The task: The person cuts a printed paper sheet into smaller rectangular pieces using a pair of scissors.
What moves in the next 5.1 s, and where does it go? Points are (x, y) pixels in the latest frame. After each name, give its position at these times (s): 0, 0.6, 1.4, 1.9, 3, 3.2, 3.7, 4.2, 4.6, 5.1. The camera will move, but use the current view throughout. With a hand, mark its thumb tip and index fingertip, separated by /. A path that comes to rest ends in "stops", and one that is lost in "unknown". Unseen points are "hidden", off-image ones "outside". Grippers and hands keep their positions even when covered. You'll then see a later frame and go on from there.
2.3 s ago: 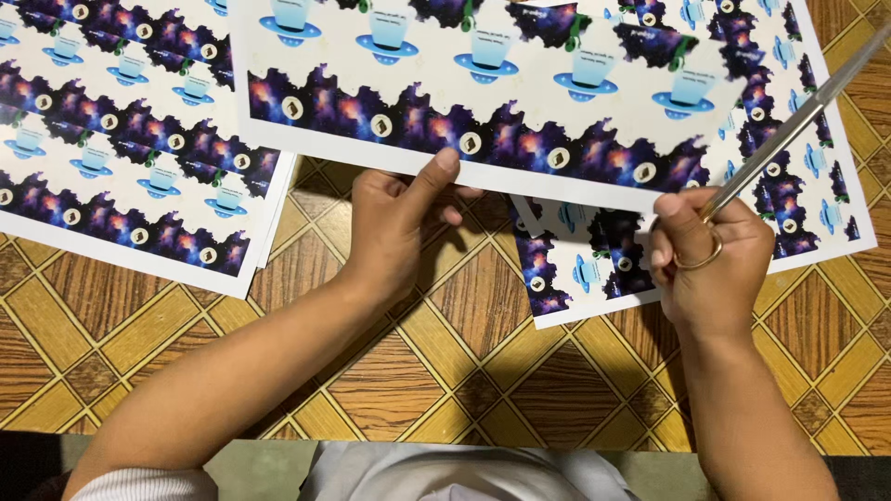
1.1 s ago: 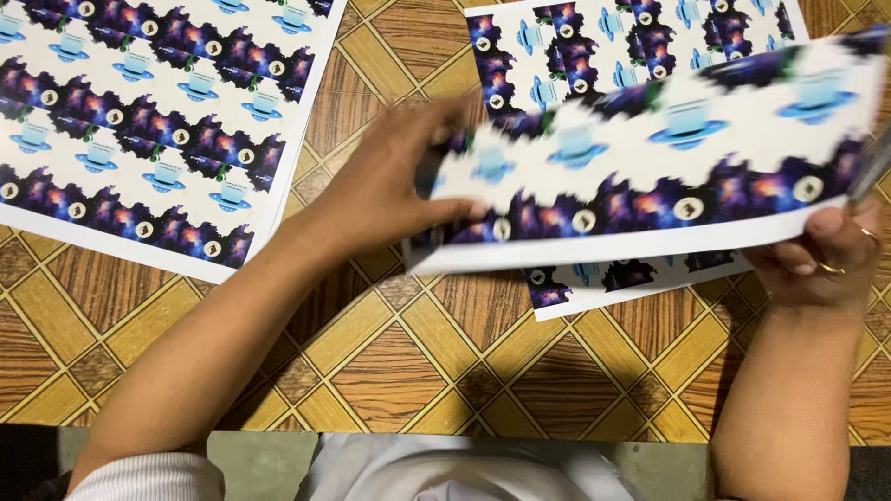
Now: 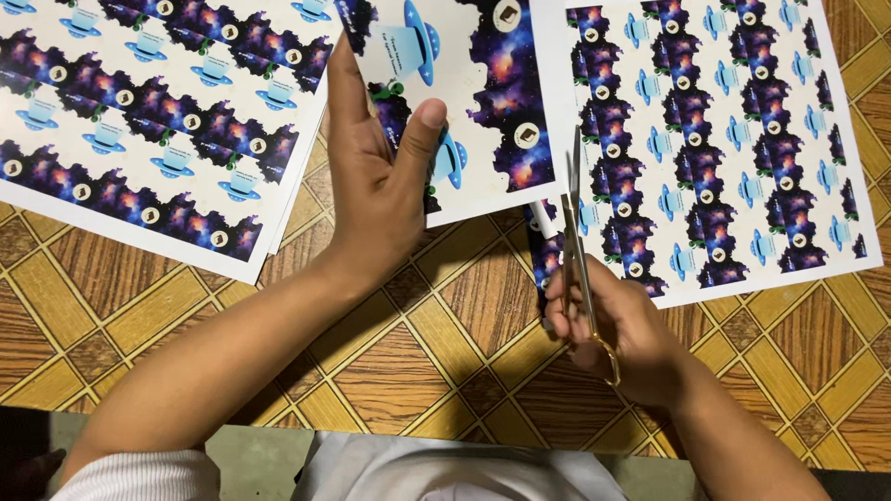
printed paper strip with five UFOs: (466, 90) (470, 100) (431, 97) (341, 74) (421, 116) (418, 111) stops
gold-handled metal scissors: (578, 250) (578, 257) (692, 195) (628, 220) (553, 256) (564, 248) stops
left hand: (432, 103)/(350, 23) (425, 116)/(337, 32) (514, 182)/(489, 246) (483, 156)/(509, 183) (523, 200)/(518, 230) (540, 193)/(480, 254) (548, 194)/(474, 248) (549, 193)/(479, 250) (546, 186)/(535, 228) (549, 189)/(505, 245)
right hand: (557, 325)/(549, 316) (568, 372)/(550, 313) (654, 313)/(616, 264) (603, 323)/(566, 275) (538, 344)/(516, 306) (539, 352)/(522, 309) (540, 360)/(524, 301) (539, 361)/(524, 307) (538, 349)/(522, 301) (547, 359)/(521, 301)

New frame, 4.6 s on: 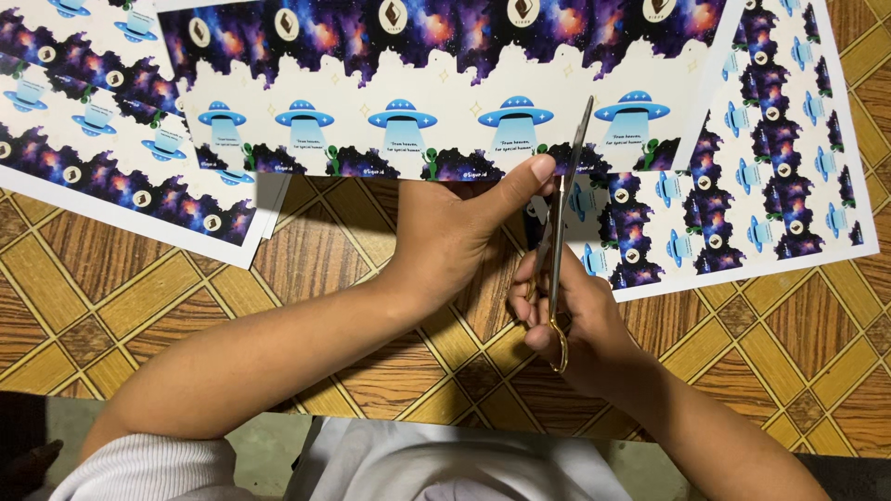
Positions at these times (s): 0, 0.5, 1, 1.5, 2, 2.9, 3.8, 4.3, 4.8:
printed paper strip with five UFOs: (406, 84) (406, 87) (373, 81) (350, 82) (357, 78) (350, 97) (351, 102) (349, 103) (334, 100)
gold-handled metal scissors: (558, 223) (558, 225) (557, 227) (618, 219) (588, 225) (574, 229) stops
left hand: (542, 165)/(530, 209) (545, 167)/(500, 225) (521, 152)/(463, 215) (495, 154)/(504, 203) (546, 165)/(552, 155) (546, 167)/(538, 205) (543, 169)/(530, 211) (545, 168)/(538, 196) (544, 171)/(497, 225)
right hand: (533, 330)/(518, 285) (542, 340)/(517, 285) (527, 336)/(518, 285) (580, 329)/(560, 274) (553, 335)/(545, 285) (549, 350)/(530, 290) (549, 349)/(531, 290) (544, 350)/(532, 289) (539, 342)/(532, 290)

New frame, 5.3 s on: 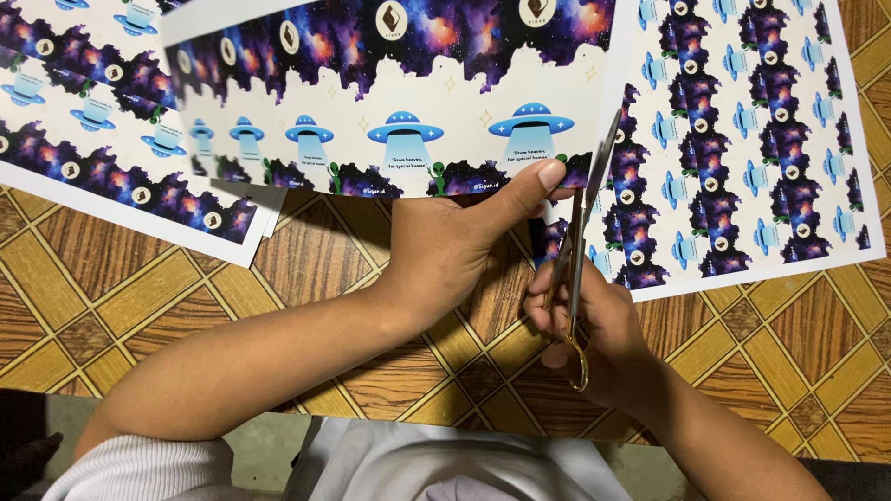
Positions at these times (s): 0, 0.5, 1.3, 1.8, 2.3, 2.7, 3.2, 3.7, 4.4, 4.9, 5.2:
printed paper strip with five UFOs: (341, 100) (340, 104) (343, 103) (341, 102) (338, 101) (343, 99) (347, 99) (366, 110) (364, 107) (373, 109) (396, 123)
gold-handled metal scissors: (578, 232) (576, 232) (573, 229) (572, 226) (572, 226) (570, 222) (570, 222) (588, 233) (586, 228) (587, 232) (597, 235)
left hand: (549, 170)/(513, 221) (550, 169)/(488, 234) (548, 164)/(548, 207) (547, 163)/(530, 229) (548, 164)/(555, 196) (548, 163)/(558, 181) (545, 165)/(553, 186) (561, 196)/(564, 218) (563, 192)/(561, 222) (564, 202)/(561, 231) (571, 213)/(562, 248)
right hand: (552, 357)/(537, 292) (533, 346)/(535, 294) (544, 347)/(533, 293) (551, 306)/(532, 299) (531, 333)/(536, 301) (527, 329)/(534, 300) (522, 326)/(536, 306) (547, 338)/(541, 304) (533, 326)/(547, 304) (542, 328)/(549, 312) (555, 331)/(552, 306)

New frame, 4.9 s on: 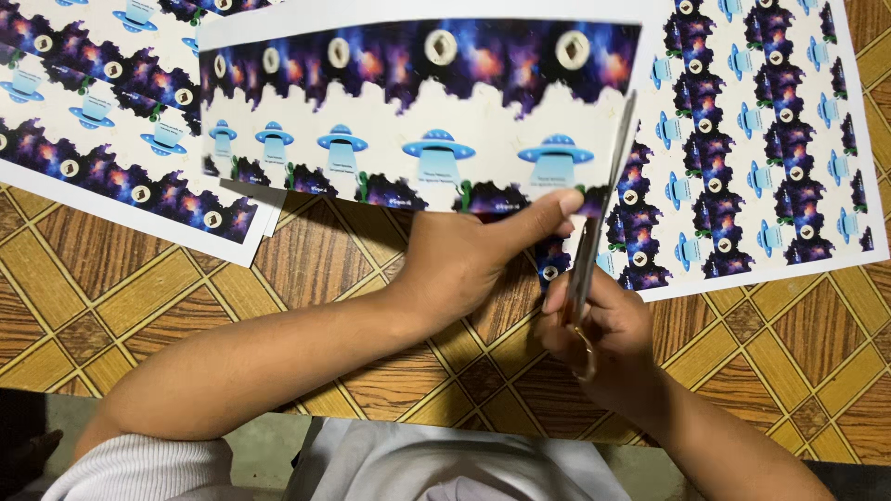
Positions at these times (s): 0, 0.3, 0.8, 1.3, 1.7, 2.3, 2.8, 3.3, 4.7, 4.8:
printed paper strip with five UFOs: (376, 109) (399, 123) (393, 121) (394, 121) (398, 123) (410, 135) (404, 135) (422, 153) (423, 142) (432, 142)
gold-handled metal scissors: (592, 234) (602, 237) (600, 234) (604, 228) (605, 233) (620, 232) (620, 232) (638, 231) (684, 180) (701, 177)
left hand: (570, 204)/(566, 233) (576, 215)/(567, 250) (573, 216)/(571, 246) (579, 217)/(574, 248) (582, 224)/(561, 264) (591, 236)/(555, 303) (591, 237)/(557, 307) (592, 263)/(581, 299) (580, 221)/(542, 267) (585, 222)/(538, 269)
right hand: (546, 331)/(553, 315) (559, 335)/(555, 308) (553, 333)/(557, 306) (543, 324)/(560, 306) (540, 323)/(563, 311) (558, 317)/(569, 302) (554, 313)/(571, 309) (566, 315)/(576, 289) (602, 239)/(601, 241) (599, 237)/(602, 237)

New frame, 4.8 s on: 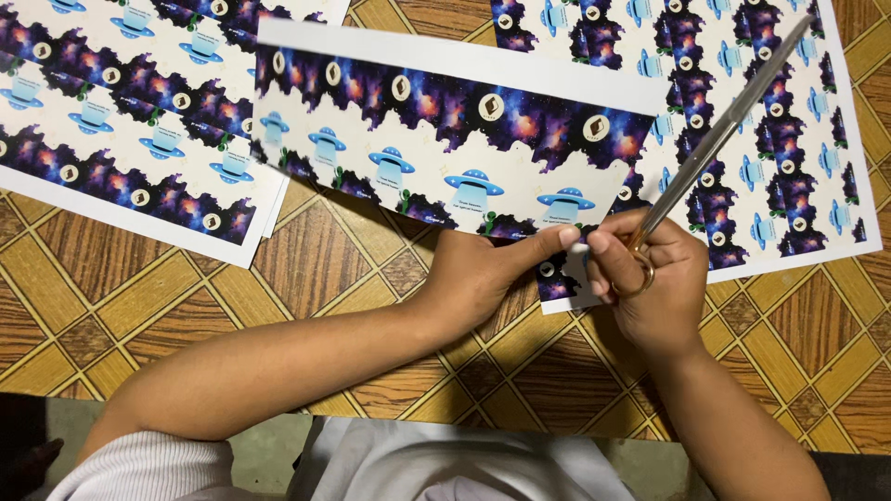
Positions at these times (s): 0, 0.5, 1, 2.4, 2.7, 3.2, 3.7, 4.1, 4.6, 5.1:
printed paper strip with five UFOs: (425, 139) (464, 103) (454, 101) (394, 74) (377, 74) (423, 91) stops
gold-handled metal scissors: (689, 170) (746, 146) (782, 151) (669, 176) (618, 224) (585, 227) stops
left hand: (575, 215)/(531, 263) (518, 169)/(521, 206) (508, 163)/(519, 194) (498, 133)/(519, 177) (490, 129)/(469, 224) (520, 168)/(514, 254) (520, 170)/(520, 252) (522, 165)/(485, 262) (522, 169)/(478, 263) (524, 172)/(518, 254)
right hand: (591, 231)/(594, 231) (670, 175)/(680, 173) (698, 172)/(701, 187) (611, 300)/(579, 254) (543, 316)/(546, 284) (553, 331)/(543, 284) (551, 331)/(542, 281) (551, 334)/(540, 281) (548, 327)/(540, 284) (549, 324)/(542, 289)

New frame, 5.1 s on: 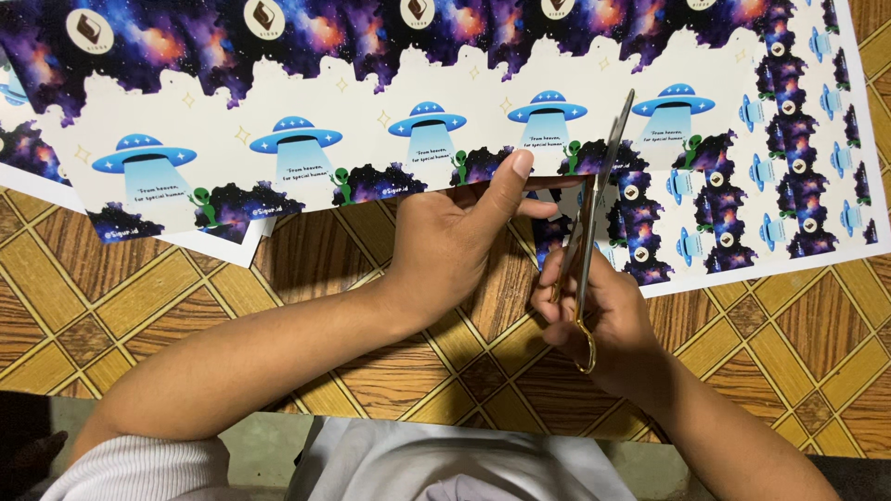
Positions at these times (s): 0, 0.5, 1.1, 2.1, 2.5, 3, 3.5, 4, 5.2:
printed paper strip with five UFOs: (423, 90) (422, 92) (418, 92) (428, 98) (445, 110) (445, 114) (454, 130) (465, 146) (482, 162)
gold-handled metal scissors: (589, 223) (591, 222) (591, 222) (594, 219) (605, 217) (603, 217) (601, 225) (615, 225) (637, 221)
left hand: (527, 170)/(520, 256) (526, 174)/(546, 221) (527, 179)/(520, 262) (534, 175)/(511, 275) (539, 187)/(546, 251) (541, 190)/(551, 243) (541, 194)/(554, 249) (548, 204)/(559, 263) (566, 225)/(550, 315)
right hand: (550, 328)/(543, 290) (538, 315)/(548, 295) (546, 335)/(550, 304) (539, 328)/(554, 309) (543, 324)/(559, 301) (540, 313)/(564, 301) (541, 304)/(562, 308) (553, 301)/(566, 288) (572, 297)/(572, 254)

